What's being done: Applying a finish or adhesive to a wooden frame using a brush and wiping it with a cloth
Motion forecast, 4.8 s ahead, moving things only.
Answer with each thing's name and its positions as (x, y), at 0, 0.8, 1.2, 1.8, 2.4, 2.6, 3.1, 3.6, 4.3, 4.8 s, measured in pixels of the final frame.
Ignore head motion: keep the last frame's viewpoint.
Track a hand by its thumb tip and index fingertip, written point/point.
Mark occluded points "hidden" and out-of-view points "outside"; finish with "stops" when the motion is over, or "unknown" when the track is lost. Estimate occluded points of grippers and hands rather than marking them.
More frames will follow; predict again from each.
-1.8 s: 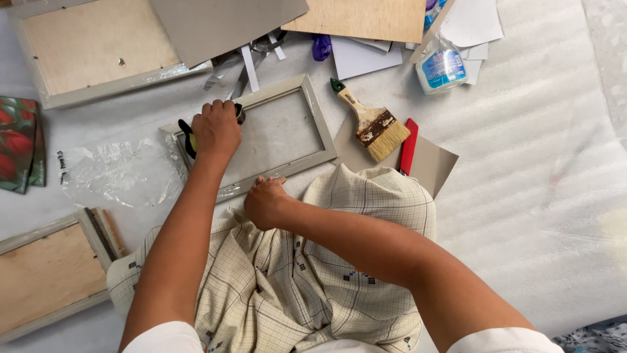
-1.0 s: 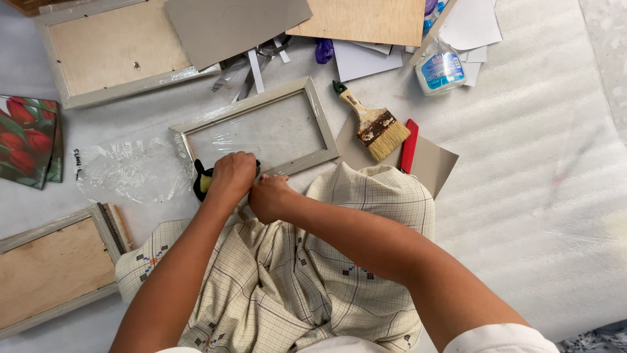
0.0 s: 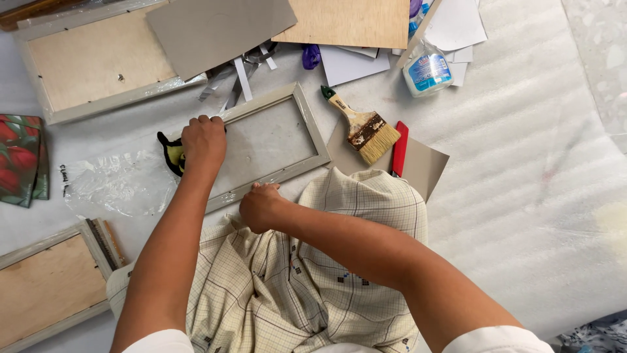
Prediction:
black and yellow cloth: (177, 153) (180, 152) (178, 154) (185, 172) (191, 182) (186, 190) (202, 183) (170, 179) (164, 198) (170, 201)
left hand: (212, 126)/(213, 129) (215, 127)/(216, 128) (215, 126)/(215, 128) (222, 148)/(222, 147) (230, 166)/(230, 167) (226, 177)/(226, 175) (229, 184)/(228, 160) (305, 211)/(280, 170) (307, 212)/(291, 176) (313, 206)/(297, 179)
right hand: (254, 216)/(256, 212) (257, 219)/(258, 211) (257, 218)/(258, 212) (258, 216)/(259, 214) (252, 220)/(257, 213) (253, 220)/(258, 212) (218, 196)/(234, 149) (247, 152)/(229, 140) (227, 164)/(222, 161) (232, 165)/(222, 165)

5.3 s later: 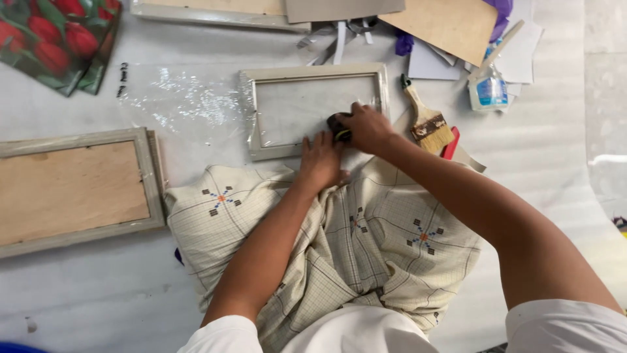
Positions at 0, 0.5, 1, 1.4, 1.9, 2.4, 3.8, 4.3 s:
black and yellow cloth: (342, 126) (409, 73) (431, 76) (430, 76) (425, 68) stops
wide paintbrush with green tip: (425, 120) (425, 120) (425, 120) (425, 120) (428, 134) (433, 91) (375, 102) (373, 80)
left hand: (345, 174)/(340, 144) (341, 150)/(335, 137) (335, 144)/(329, 133) (334, 143)/(328, 134) (332, 143)/(327, 136) (339, 152)/(335, 134) (338, 153)/(331, 141) (337, 154)/(330, 140)
right hand: (347, 138)/(337, 119) (410, 72)/(404, 55) (420, 104)/(436, 95) (403, 119)/(422, 108) (428, 112)/(439, 99) (431, 71)/(432, 78) (369, 90)/(374, 96) (361, 79)/(371, 72)

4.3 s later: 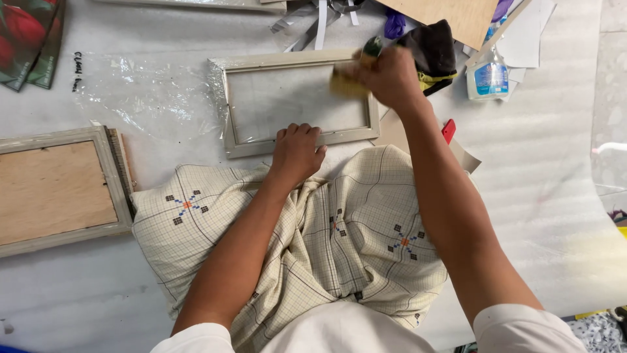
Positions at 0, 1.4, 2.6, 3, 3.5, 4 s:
wide paintbrush with green tip: (355, 75) (285, 94) (267, 97) (254, 87) (256, 74) (266, 69)
left hand: (323, 147)/(316, 132) (333, 163)/(329, 142) (330, 156)/(321, 142) (309, 174)/(300, 161) (322, 169)/(313, 156) (329, 147)/(320, 135)
right hand: (346, 67)/(360, 59) (303, 105)/(295, 94) (294, 130)/(263, 111) (265, 123)/(244, 101) (270, 103)/(253, 82) (280, 99)/(263, 80)

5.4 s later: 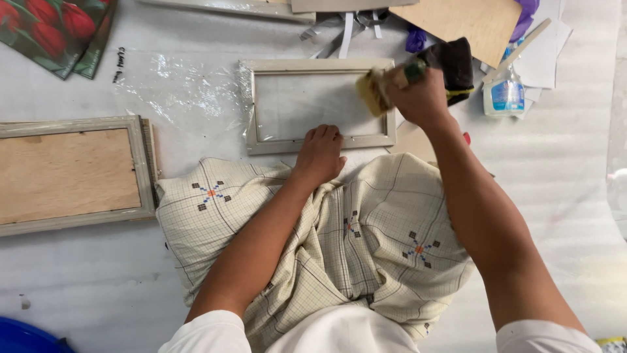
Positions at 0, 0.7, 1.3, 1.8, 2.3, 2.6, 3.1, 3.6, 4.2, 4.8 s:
wide paintbrush with green tip: (384, 86) (397, 67) (399, 84) (393, 87) (370, 120) (348, 110) (329, 118) (266, 128) (271, 125) (301, 93)
left hand: (343, 158)/(337, 142) (341, 158)/(336, 138) (341, 157)/(336, 139) (341, 158)/(337, 142) (351, 174)/(348, 152) (348, 175)/(348, 151) (346, 168)/(343, 153) (340, 166)/(346, 149) (342, 163)/(344, 156) (345, 163)/(343, 156)
right hand: (391, 85)/(389, 81) (399, 58)/(403, 53) (398, 70)/(409, 70) (393, 72)/(400, 71) (367, 121)/(368, 114) (347, 113)/(344, 104) (338, 118)/(330, 113) (265, 132)/(271, 132) (272, 126)/(267, 122) (316, 93)/(304, 91)

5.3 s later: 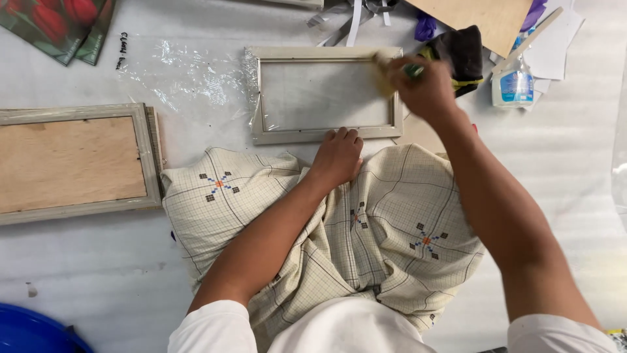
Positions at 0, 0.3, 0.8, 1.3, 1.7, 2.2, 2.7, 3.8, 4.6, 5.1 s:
wide paintbrush with green tip: (391, 73) (384, 87) (380, 69) (343, 108) (333, 110) (293, 87) (366, 107) (297, 94) (397, 78) (404, 81)
left hand: (359, 160)/(356, 143) (360, 160)/(358, 144) (359, 161)/(357, 144) (361, 160)/(355, 148) (361, 156)/(354, 146) (364, 160)/(356, 154) (362, 158)/(359, 145) (359, 156)/(353, 160) (357, 159)/(355, 145) (356, 158)/(355, 144)
right hand: (399, 73)/(391, 70) (399, 75)/(392, 77) (394, 70)/(382, 66) (355, 119)/(350, 118) (345, 133)/(335, 125) (288, 109)/(279, 96) (377, 114)/(372, 106) (296, 91)/(293, 93) (397, 84)/(394, 77) (416, 79)/(403, 76)

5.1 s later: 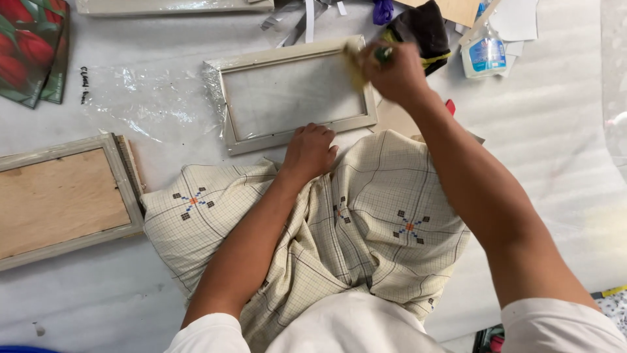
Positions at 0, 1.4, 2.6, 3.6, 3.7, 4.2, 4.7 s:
black and yellow cloth: (422, 35) (403, 43) (326, 120) (282, 100) (287, 107) (321, 75) (268, 110)
wide paintbrush with green tip: (362, 64) (419, 112) stops
left hand: (334, 148)/(332, 135) (327, 135)/(322, 121) (317, 119)/(313, 99) (265, 95)/(257, 99) (265, 100)/(255, 102) (312, 124)/(288, 100) (329, 142)/(326, 146)
right hand: (375, 59)/(362, 59) (411, 48)/(438, 28) (324, 107)/(332, 94) (318, 114)/(313, 106) (319, 117)/(314, 114) (325, 93)/(322, 72) (277, 117)/(256, 118)

